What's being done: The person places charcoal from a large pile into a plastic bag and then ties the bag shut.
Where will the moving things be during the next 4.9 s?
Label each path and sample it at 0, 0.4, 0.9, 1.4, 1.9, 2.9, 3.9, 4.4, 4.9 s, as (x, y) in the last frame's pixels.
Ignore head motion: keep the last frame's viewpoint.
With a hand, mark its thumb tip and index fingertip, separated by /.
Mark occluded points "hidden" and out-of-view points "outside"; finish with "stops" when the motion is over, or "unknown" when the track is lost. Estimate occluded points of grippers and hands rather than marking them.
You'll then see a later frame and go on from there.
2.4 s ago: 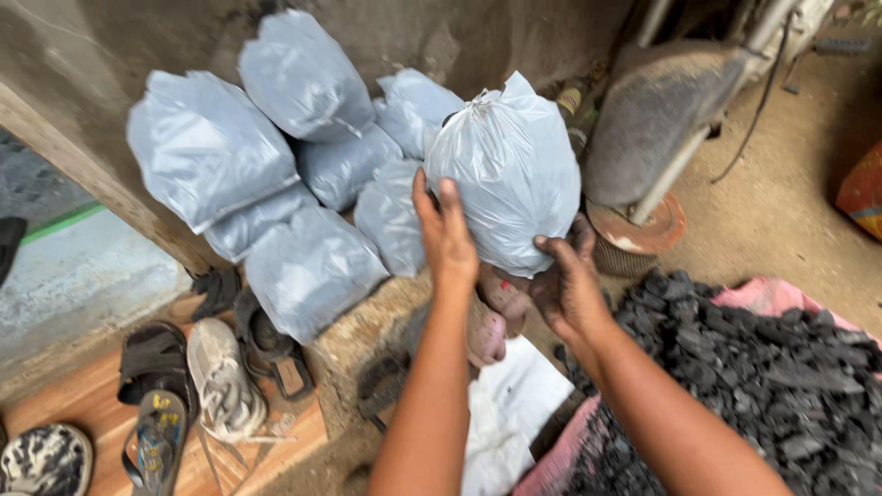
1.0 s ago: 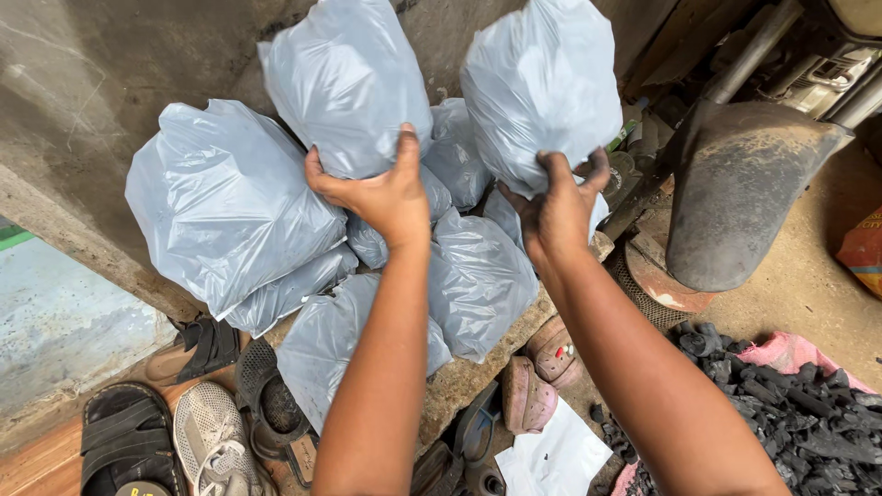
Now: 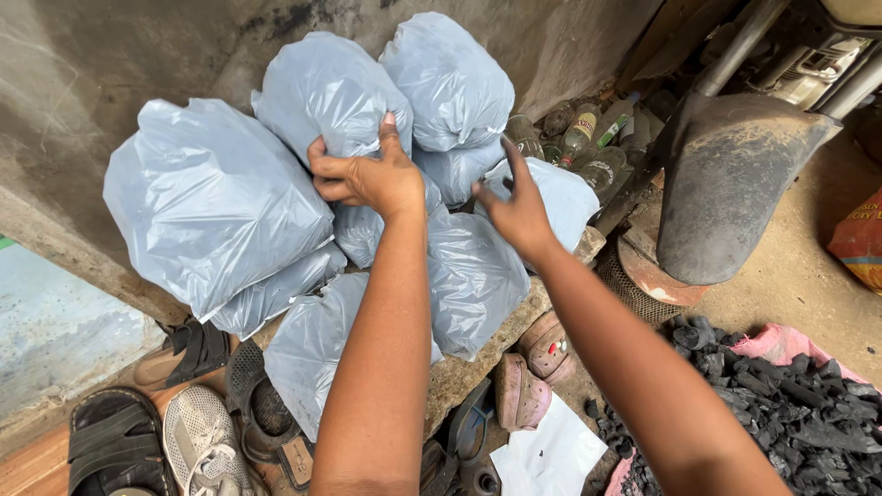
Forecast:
white plastic bag: (531, 481) (531, 481) (531, 481) outside outside outside outside outside outside
white plastic bag: hidden hidden hidden hidden hidden hidden (566, 465) (533, 469) (533, 469)
left hand: (391, 122)/(312, 146) (447, 184)/(370, 203) (551, 357)/(532, 340) outside/(494, 477) outside outside (671, 463)/(653, 431) outside outside/(801, 492)
right hand: (472, 189)/(506, 133) (540, 344)/(557, 298) (660, 454)/(658, 421) outside outside outside outside outside outside

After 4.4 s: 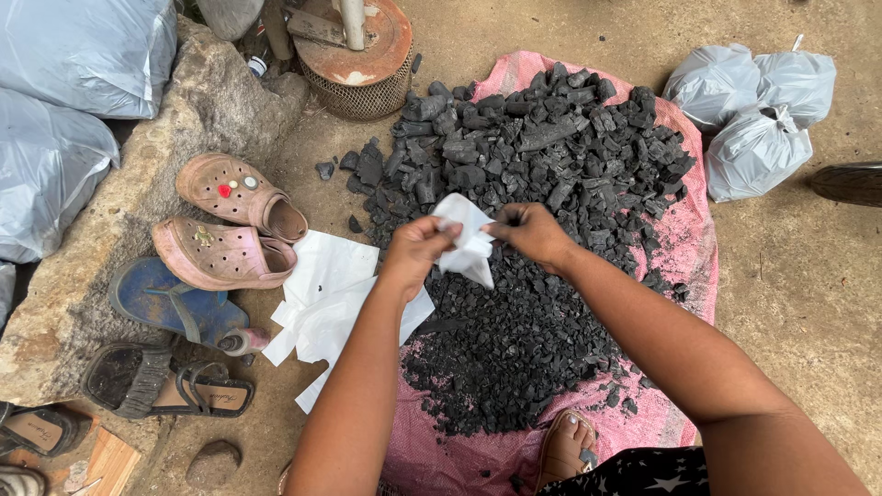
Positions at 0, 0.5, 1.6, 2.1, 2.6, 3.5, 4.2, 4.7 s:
white plastic bag: (464, 238) (481, 230) (536, 241) (502, 242) (522, 230) (492, 243) stops
left hand: (456, 229)/(458, 229) (483, 253)/(450, 201) (504, 239)/(505, 246) (444, 280)/(454, 267) (475, 265)/(472, 246) (456, 264)/(446, 231) (455, 257)/(446, 228) (461, 261)/(456, 233)
right hand: (487, 230)/(493, 234) (513, 204)/(512, 200) (529, 270)/(554, 235) (564, 256)/(584, 213) (540, 256)/(561, 217) (508, 234)/(506, 219) (513, 282)/(528, 221) (533, 260)/(540, 221)

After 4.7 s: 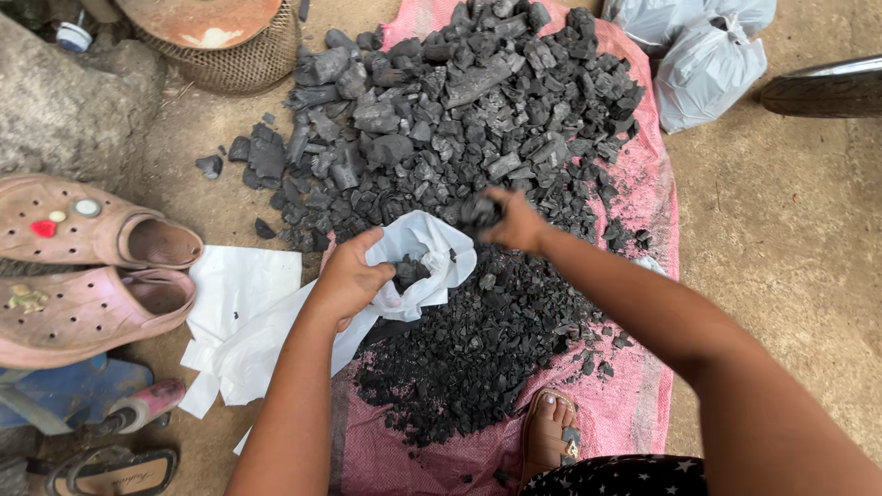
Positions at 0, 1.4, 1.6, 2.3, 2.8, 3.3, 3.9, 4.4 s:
white plastic bag: (418, 265) (424, 265) (422, 264) (410, 269) (404, 269) (402, 264) (405, 265) (412, 247)
handful of charcoal: hidden hidden (515, 156) (444, 188) hidden hidden hidden hidden
handful of charcoal: hidden hidden hidden hidden hidden (384, 106) (394, 167) hidden
left hand: (392, 269)/(381, 233) (399, 262)/(388, 229) (391, 258)/(381, 226) (375, 263)/(366, 231) (364, 266)/(353, 235) (363, 266)/(356, 236) (363, 259)/(359, 230) (362, 251)/(363, 205)
right hand: (475, 243)/(475, 196) (481, 171)/(532, 120) (486, 182)/(528, 136) (433, 204)/(432, 181) (390, 204)/(375, 138) (384, 168)/(349, 122) (401, 198)/(382, 152) (444, 288)/(392, 205)

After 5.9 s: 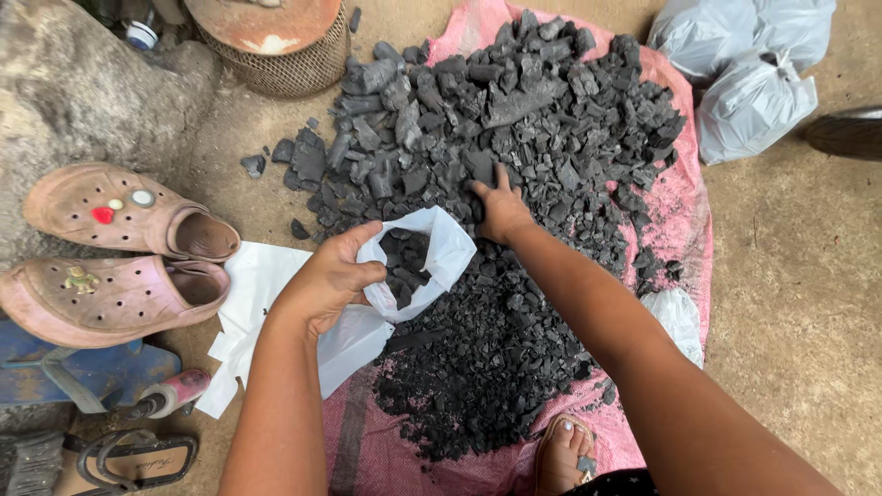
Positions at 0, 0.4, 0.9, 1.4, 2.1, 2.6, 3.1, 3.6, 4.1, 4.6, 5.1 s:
white plastic bag: (416, 262) (412, 264) (385, 268) (394, 266) (397, 264) (398, 268) (392, 268) (403, 267) (394, 270) (403, 271) (424, 261)
large charcoal chunks: (481, 168) (477, 169) (388, 254) (383, 243) (382, 242) (382, 245) hidden hidden hidden hidden hidden
handful of charcoal: hidden hidden hidden hidden (471, 246) (439, 200) hidden hidden hidden hidden hidden
left hand: (386, 270)/(390, 227) (378, 262)/(379, 222) (355, 253)/(352, 218) (350, 252)/(345, 218) (364, 258)/(359, 223) (356, 263)/(354, 226) (349, 262)/(345, 226) (374, 263)/(376, 226) (359, 264)/(359, 226) (367, 260)/(363, 223) (380, 246)/(387, 205)
right hand: (480, 236)/(467, 188) (475, 213)/(465, 172) (422, 296)/(392, 257) (477, 269)/(492, 188) (456, 285)/(471, 222) (432, 241)/(432, 183) (438, 229)/(439, 218) (448, 319)/(475, 245) (465, 270)/(469, 248) (382, 253)/(377, 239) (546, 263)/(592, 232)

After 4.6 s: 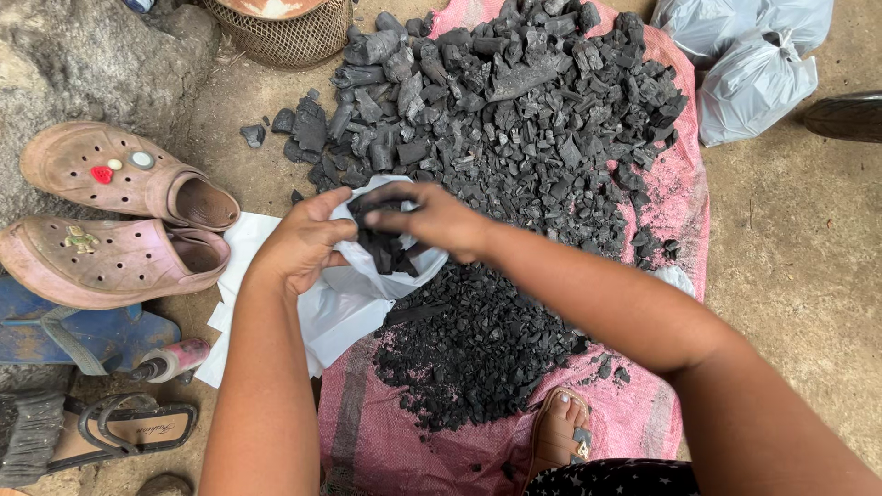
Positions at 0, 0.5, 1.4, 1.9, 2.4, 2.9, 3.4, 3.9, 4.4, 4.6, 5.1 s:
white plastic bag: (393, 241) (414, 229) (397, 231) (392, 223) (403, 225) (372, 249) (378, 248) (374, 246) (379, 258) (373, 265) (352, 255)
handful of charcoal: hidden hidden hidden hidden hidden hidden hidden (502, 162) (353, 243) (368, 252) hidden
left hand: (357, 227)/(353, 192) (370, 212)/(377, 172) (345, 211)/(348, 179) (344, 214)/(346, 181) (371, 208)/(362, 175) (339, 232)/(319, 191) (353, 228)/(322, 194) (318, 237)/(314, 239) (312, 223)/(320, 222) (313, 225)/(324, 222) (261, 224)/(248, 209)
right hand: (372, 219)/(366, 206) (536, 239)/(581, 209) (451, 270)/(460, 215) (454, 190)/(454, 151) (474, 143)/(470, 132) (556, 188)/(581, 153) (488, 170)/(536, 120) (486, 170)/(514, 125) (341, 278)/(332, 215) (406, 289)/(363, 244) (438, 189)/(438, 157)

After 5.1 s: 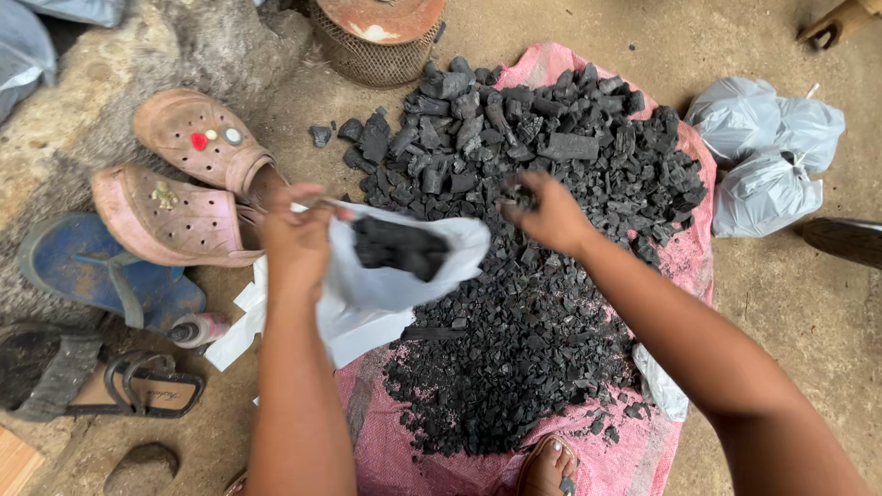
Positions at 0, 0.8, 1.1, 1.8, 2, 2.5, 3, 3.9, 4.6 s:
white plastic bag: (404, 258) (411, 232) (414, 245) (398, 256) (402, 255) (392, 254) (401, 246) (387, 256) (380, 246)
handful of charcoal: hidden hidden hidden (505, 220) (494, 199) hidden hidden hidden hidden
left hand: (332, 208)/(324, 192) (397, 182)/(383, 167) (384, 178)/(384, 176) (336, 177)/(337, 169) (324, 171)/(340, 162) (260, 164)/(283, 171) (297, 159)/(307, 163) (295, 155)/(331, 154) (220, 172)/(255, 179)
right hand: (498, 217)/(501, 189) (458, 243)/(493, 189) (456, 267)/(483, 203) (486, 219)/(496, 203) (482, 186)/(497, 164) (467, 204)/(466, 193) (428, 306)/(448, 260) (391, 211)/(395, 185) (445, 260)/(465, 194)

